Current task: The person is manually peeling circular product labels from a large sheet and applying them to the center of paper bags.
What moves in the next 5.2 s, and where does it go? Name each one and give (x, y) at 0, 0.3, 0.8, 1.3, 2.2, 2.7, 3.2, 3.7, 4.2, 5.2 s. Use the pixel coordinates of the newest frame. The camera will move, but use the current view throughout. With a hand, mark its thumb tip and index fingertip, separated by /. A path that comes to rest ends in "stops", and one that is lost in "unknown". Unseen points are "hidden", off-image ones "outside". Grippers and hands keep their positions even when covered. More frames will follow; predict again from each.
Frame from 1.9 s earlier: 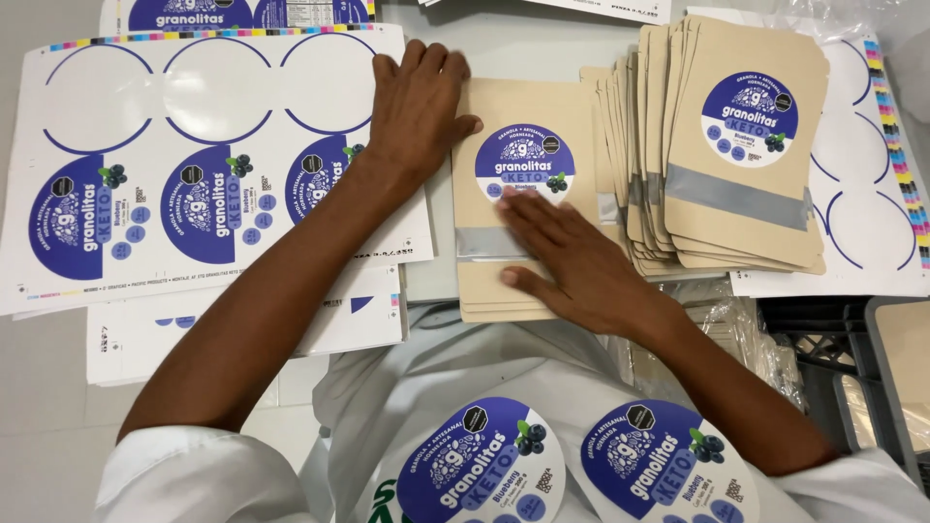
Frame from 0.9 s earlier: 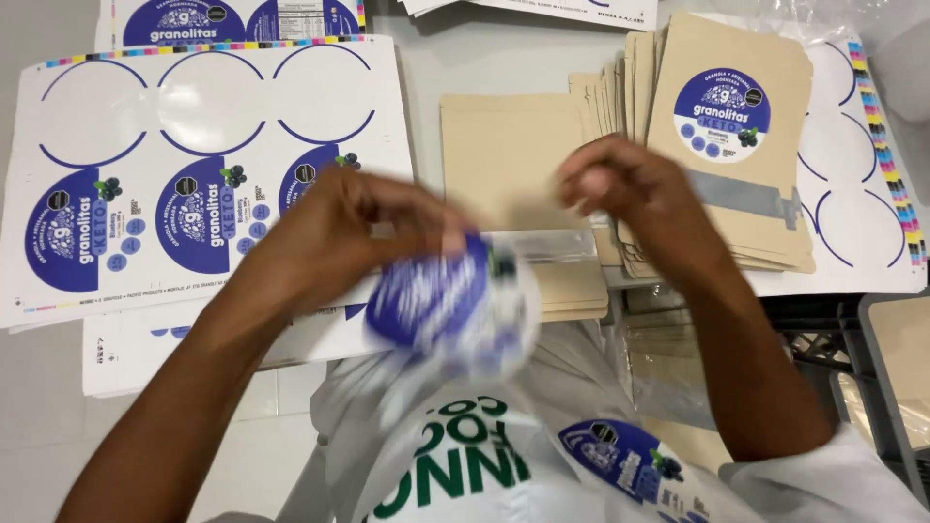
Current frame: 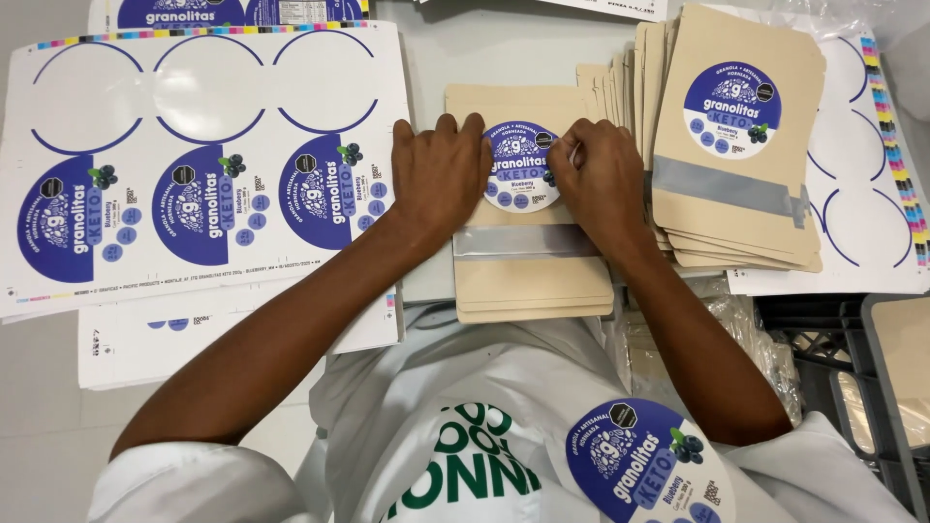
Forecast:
brown paper bag: (526, 196) (526, 196) (545, 156) (726, 133) (726, 133) (726, 133) (726, 133) hidden hidden hidden
brown paper bag: hidden hidden hidden (523, 201) (523, 201) (523, 201) (551, 186) (755, 155) stops
round blue granola label: (520, 167) (516, 168) (536, 142) (717, 111) (717, 111) (717, 111) (717, 111) hidden hidden hidden
round blue granola label: (650, 465) (650, 465) (650, 465) (650, 465) (519, 175) (512, 176) (549, 163) (720, 130) stops
white label sheet: (206, 164) (206, 164) (206, 164) (206, 164) (206, 164) (206, 164) (206, 164) (187, 164) (296, 186) (294, 128)
round blue granola label: (211, 203) (211, 203) (211, 203) (211, 203) (211, 203) (211, 203) (211, 203) (211, 203) (211, 203) (280, 228)
round blue granola label: (334, 190) (334, 190) (334, 190) (334, 190) (334, 190) (334, 190) (334, 190) (334, 190) (409, 198) (271, 120)
left hand: (482, 143)/(471, 144) (466, 112)/(443, 78) (468, 56)/(446, 28) (557, 402)/(573, 383) (486, 127)/(470, 146) (481, 124)/(455, 86) (471, 88)/(458, 55) (400, 247)/(388, 198) (470, 242)/(453, 207) (174, 123)/(202, 136)
right hand: (559, 141)/(563, 157) (535, 149)/(555, 128) (589, 203)/(626, 161) (725, 268)/(685, 250) (563, 129)/(565, 151) (521, 159)/(539, 124) (605, 214)/(648, 170) (822, 132)/(834, 115) (484, 220)/(461, 197) (463, 198)/(471, 210)

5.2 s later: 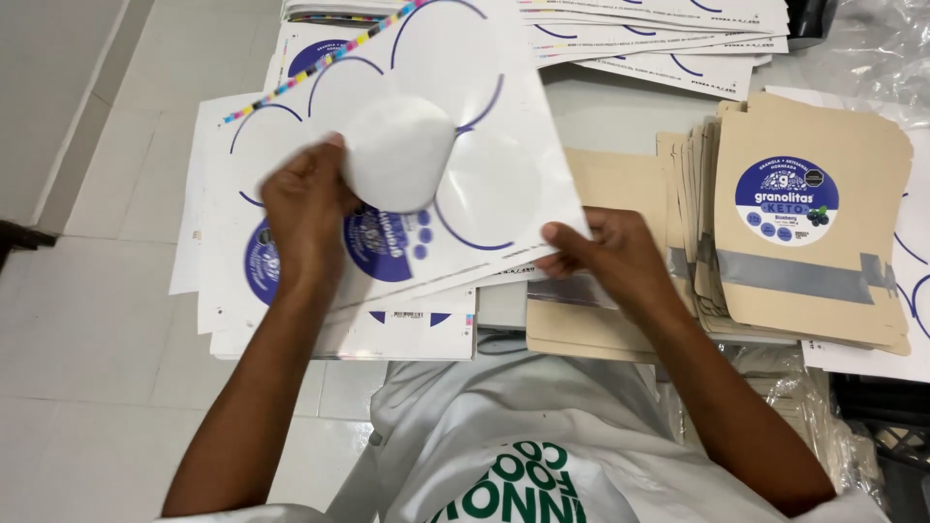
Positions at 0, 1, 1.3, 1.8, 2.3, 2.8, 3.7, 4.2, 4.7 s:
brown paper bag: (610, 196) (610, 196) (610, 196) (610, 196) (610, 196) (610, 196) (610, 196) (610, 196) (633, 214)
white label sheet: (421, 160) (503, 196) (548, 159) (554, 173) (722, 109) (630, 17) (643, 44) stops
round blue granola label: (276, 261) (394, 257) (471, 214) (482, 229) (495, 166) (408, 115) (604, 215) (591, 216) (623, 207)
round blue granola label: (388, 240) (495, 199) (479, 256) (536, 470) stops
round blue granola label: (400, 153) (704, 491) stops
left hand: (331, 148)/(345, 160) (482, 213)/(492, 223) (430, 172)/(436, 169) (506, 278)/(491, 243) (444, 164)/(461, 187) (366, 105)/(381, 116) (572, 185)/(558, 191) (562, 170)/(543, 139) (592, 135)/(580, 107)
right hand: (547, 233)/(551, 244) (551, 257)/(545, 232) (620, 238)/(613, 225) (529, 269)/(522, 266) (595, 217)/(587, 216) (649, 16)/(638, 36) (644, 197)/(642, 221) (605, 214)/(628, 183) (652, 269)/(703, 212)

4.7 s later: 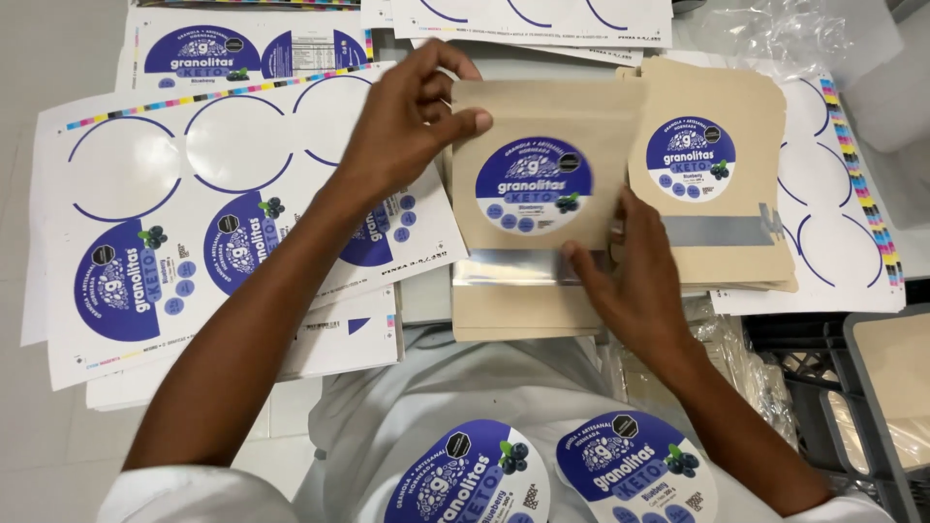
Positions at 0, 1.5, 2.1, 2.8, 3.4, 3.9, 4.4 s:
brown paper bag: (535, 196) (714, 157) (714, 157) (714, 157) hidden hidden hidden
brown paper bag: hidden (517, 227) (517, 227) (658, 150) (720, 158) stops
round blue granola label: (533, 186) (708, 138) (708, 138) hidden hidden hidden hidden
round blue granola label: (468, 477) (516, 190) (512, 191) (658, 130) (719, 139) stops
round blue granola label: (636, 469) (636, 469) (636, 469) (636, 469) (552, 277) (517, 196) (510, 199)
left hand: (488, 116)/(471, 86) (487, 159)/(475, 165) (472, 151)/(449, 124) (548, 224)/(538, 166) (544, 226)/(547, 212) (475, 178)/(460, 199) (466, 183)/(455, 186)
right hand: (566, 247)/(609, 183) (556, 171)/(557, 189) (481, 214)/(482, 162) (739, 183)/(745, 171) (615, 244)/(601, 222) (560, 182)/(562, 197) (548, 184)/(559, 197)

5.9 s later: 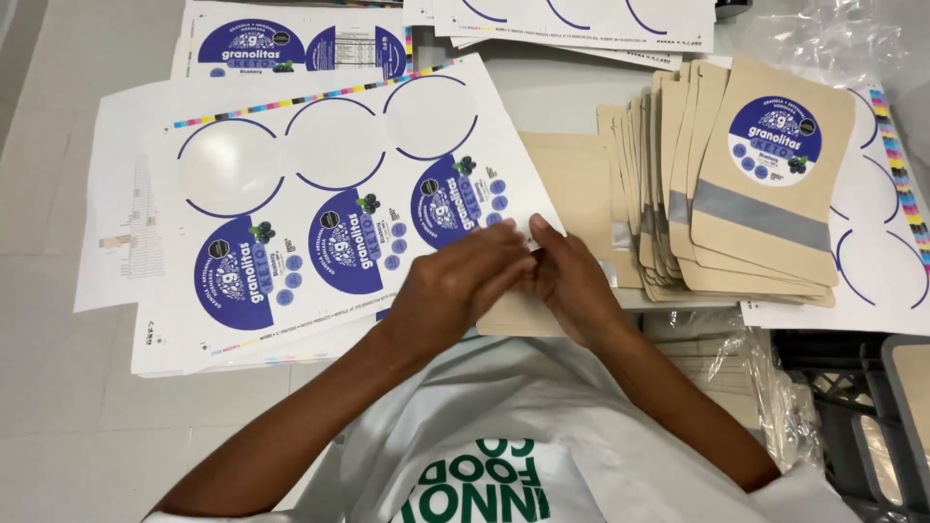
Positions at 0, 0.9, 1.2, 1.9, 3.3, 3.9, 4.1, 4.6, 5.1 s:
white label sheet: (349, 206) (419, 194) (426, 183) (462, 137) (729, 65) (563, 6) (574, 28) stops
round blue granola label: (248, 272) (346, 283) (344, 274) (387, 243) (518, 164) (304, 39) (445, 127) (546, 215) (544, 200)
round blue granola label: (359, 241) (445, 232) (451, 230) (424, 257) (461, 481) stops
round blue granola label: (459, 203) (669, 413) (653, 468) stops
left hand: (536, 267)/(533, 248) (635, 450)/(653, 456) (496, 272)/(476, 229) (394, 277)/(404, 265) (502, 158)/(526, 143) (275, 22)/(291, 29) (413, 168)/(412, 112) (511, 193)/(496, 212) (509, 178)/(500, 184)
right hand: (538, 222)/(504, 246) (591, 213)/(577, 222) (509, 252)/(498, 270) (555, 232)/(544, 224) (567, 164)/(580, 139) (556, 11)/(550, 25) (544, 13)/(490, 109) (579, 184)/(573, 198) (578, 169)/(581, 183)

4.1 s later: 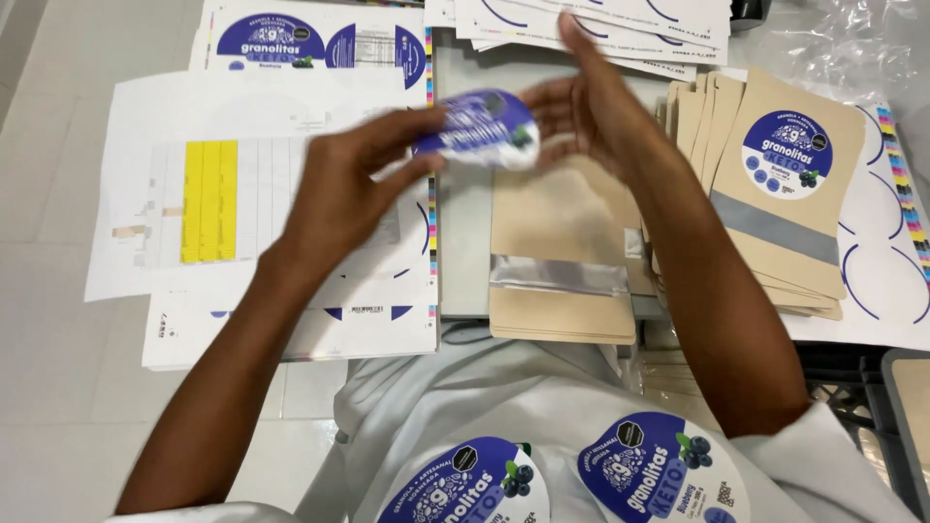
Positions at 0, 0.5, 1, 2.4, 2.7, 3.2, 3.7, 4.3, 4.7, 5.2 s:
brown paper bag: (559, 237) (559, 237) (559, 237) (775, 183) (780, 180) (780, 180) (780, 180) (780, 180) (780, 180) hidden
brown paper bag: hidden hidden hidden (565, 233) (565, 233) (565, 233) (565, 233) (565, 233) (584, 192) (768, 173)
round blue granola label: (477, 129) (568, 220) (562, 205) (776, 159) (773, 158) (773, 158) (773, 158) (773, 158) (773, 158) hidden
round blue granola label: (468, 484) (468, 484) (468, 484) (494, 480) (463, 311) (569, 214) (564, 203) (561, 198) (581, 175) (769, 149)
round blue granola label: (663, 469) (663, 469) (663, 469) (663, 469) (663, 469) (663, 469) (663, 469) (663, 469) (663, 469) (683, 479)
left hand: (442, 168)/(443, 113) (533, 196)/(516, 215) (527, 181)/(517, 187) (518, 445)/(516, 440) (437, 267)/(440, 268) (531, 196)/(516, 209) (522, 178)/(511, 183) (506, 168)/(498, 129) (528, 104)/(516, 75) (679, 446)/(674, 441)
right hand: (578, 20)/(514, 112) (600, 190)/(592, 203) (596, 175)/(598, 189) (835, 202)/(857, 183) (744, 176)/(749, 161) (604, 198)/(609, 207) (610, 191)/(614, 204) (514, 269)/(506, 209) (618, 245)/(684, 186) (804, 218)/(840, 205)

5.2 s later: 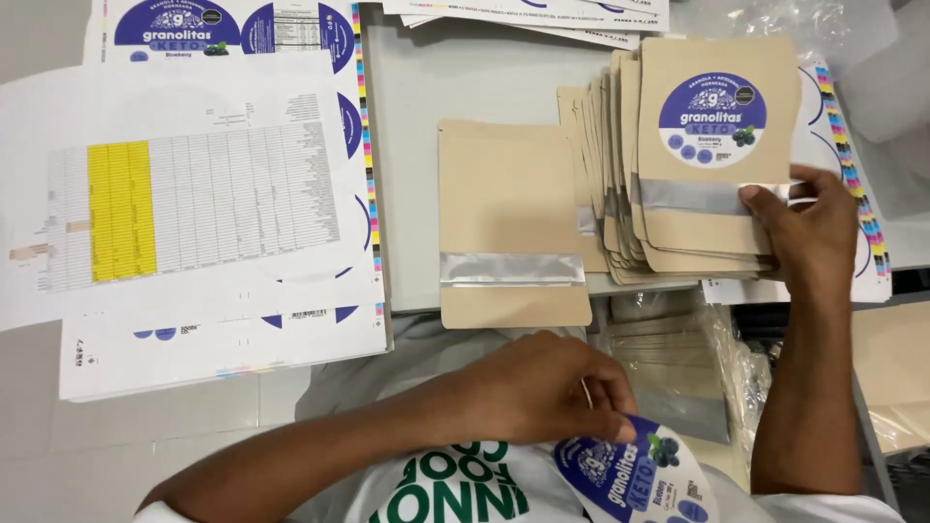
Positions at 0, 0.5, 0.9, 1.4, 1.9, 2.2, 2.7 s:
brown paper bag: (510, 222) (510, 222) (510, 222) (510, 222) (510, 222) (575, 171) (716, 162)
round blue granola label: (634, 469) (510, 241) (512, 197) (506, 201) (510, 198) (574, 152) (708, 149)
left hand: (630, 434)/(628, 426) (511, 203)/(522, 161) (467, 176)/(456, 193) (468, 182)/(445, 185) (461, 174)/(437, 146) (526, 97)/(494, 77) (653, 123)/(560, 120)
right hand: (748, 188)/(781, 173) (542, 228)/(548, 223) (563, 182)/(564, 196) (551, 191)/(565, 205) (493, 304)/(483, 243) (620, 208)/(703, 144) (748, 154)/(743, 160)

